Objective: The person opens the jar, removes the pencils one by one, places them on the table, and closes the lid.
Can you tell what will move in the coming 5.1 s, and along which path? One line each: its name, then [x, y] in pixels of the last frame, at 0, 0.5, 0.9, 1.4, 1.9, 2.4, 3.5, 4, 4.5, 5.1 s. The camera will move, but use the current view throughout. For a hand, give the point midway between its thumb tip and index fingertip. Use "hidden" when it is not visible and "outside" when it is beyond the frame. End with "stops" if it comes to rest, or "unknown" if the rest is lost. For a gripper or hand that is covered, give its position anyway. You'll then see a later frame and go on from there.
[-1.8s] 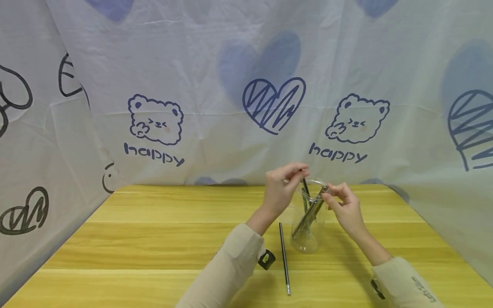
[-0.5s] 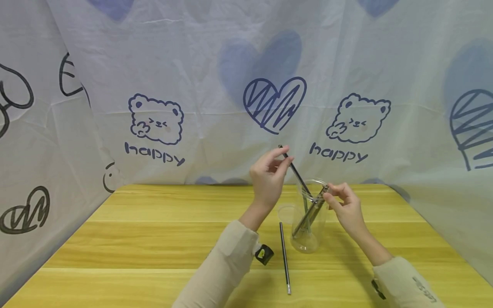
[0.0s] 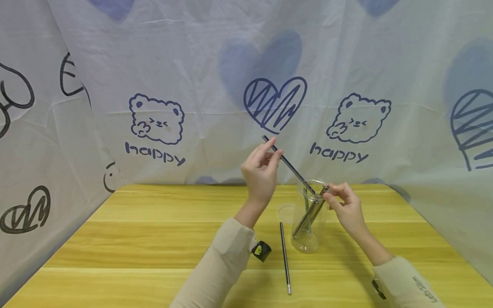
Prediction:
dark blue striped pencil: [290, 166] [282, 161] [280, 169] [284, 185] [279, 193] [279, 207] [276, 237] [278, 246] [279, 252] [282, 255]
left hand: [276, 145] [264, 139] [263, 143] [264, 150] [264, 160] [266, 170] [274, 199] [276, 210] [275, 218] [275, 222]

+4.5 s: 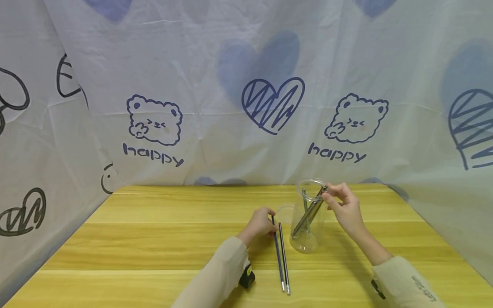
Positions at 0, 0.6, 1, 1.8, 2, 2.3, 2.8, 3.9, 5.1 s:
left hand: [274, 218] [274, 222] [274, 224] [276, 228] [275, 226] [275, 215] [279, 203] [303, 187] [306, 192]

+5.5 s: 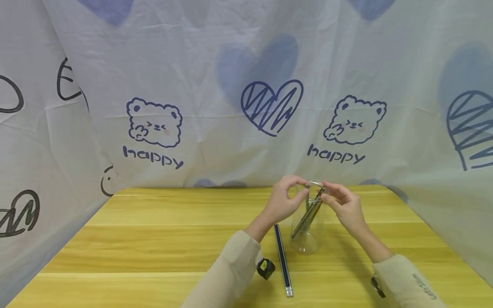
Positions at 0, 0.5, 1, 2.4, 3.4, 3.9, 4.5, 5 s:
teal pencil: [307, 210] [304, 201] [304, 195] [281, 175] [266, 174] [266, 189] [265, 208] [267, 217]
left hand: [305, 186] [294, 175] [292, 171] [253, 149] [235, 155] [242, 161] [251, 172] [256, 180]

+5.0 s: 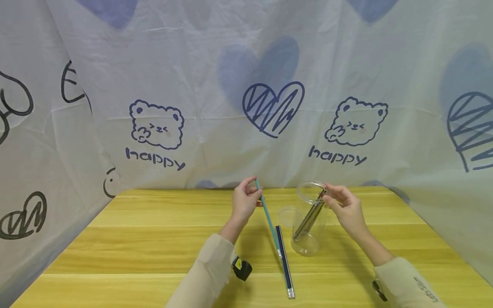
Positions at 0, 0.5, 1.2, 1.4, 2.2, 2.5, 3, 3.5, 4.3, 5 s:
teal pencil: [269, 218] [273, 230] [276, 248] [278, 251] [278, 257] [279, 259] stops
left hand: [257, 181] [264, 192] [270, 211] [271, 215] [271, 223] [272, 224] [272, 226] [273, 227] [274, 215] [281, 193]

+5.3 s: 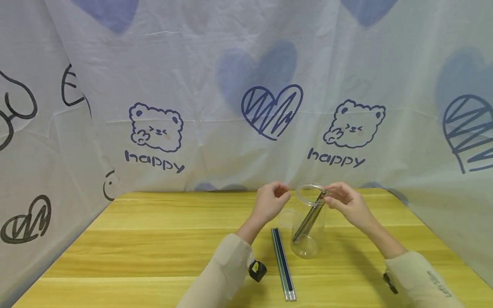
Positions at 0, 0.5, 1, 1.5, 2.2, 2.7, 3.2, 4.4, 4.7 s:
dark blue striped pencil: hidden hidden hidden [307, 219] [309, 217] [311, 215] [306, 207] [296, 184] [293, 181]
left hand: [287, 190] [300, 189] [310, 197] [314, 202] [313, 199] [312, 195] [302, 182] [282, 162] [273, 159]

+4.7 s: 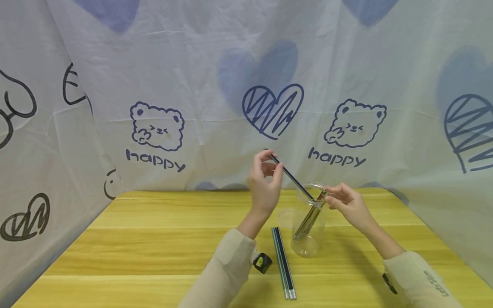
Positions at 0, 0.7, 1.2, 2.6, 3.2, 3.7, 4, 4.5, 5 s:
dark blue striped pencil: [293, 180] [286, 175] [278, 177] [272, 208] [272, 216] [274, 223] [275, 228] [273, 238] [272, 243]
left hand: [274, 158] [260, 152] [260, 149] [264, 177] [265, 184] [268, 190] [268, 194] [268, 201] [266, 207]

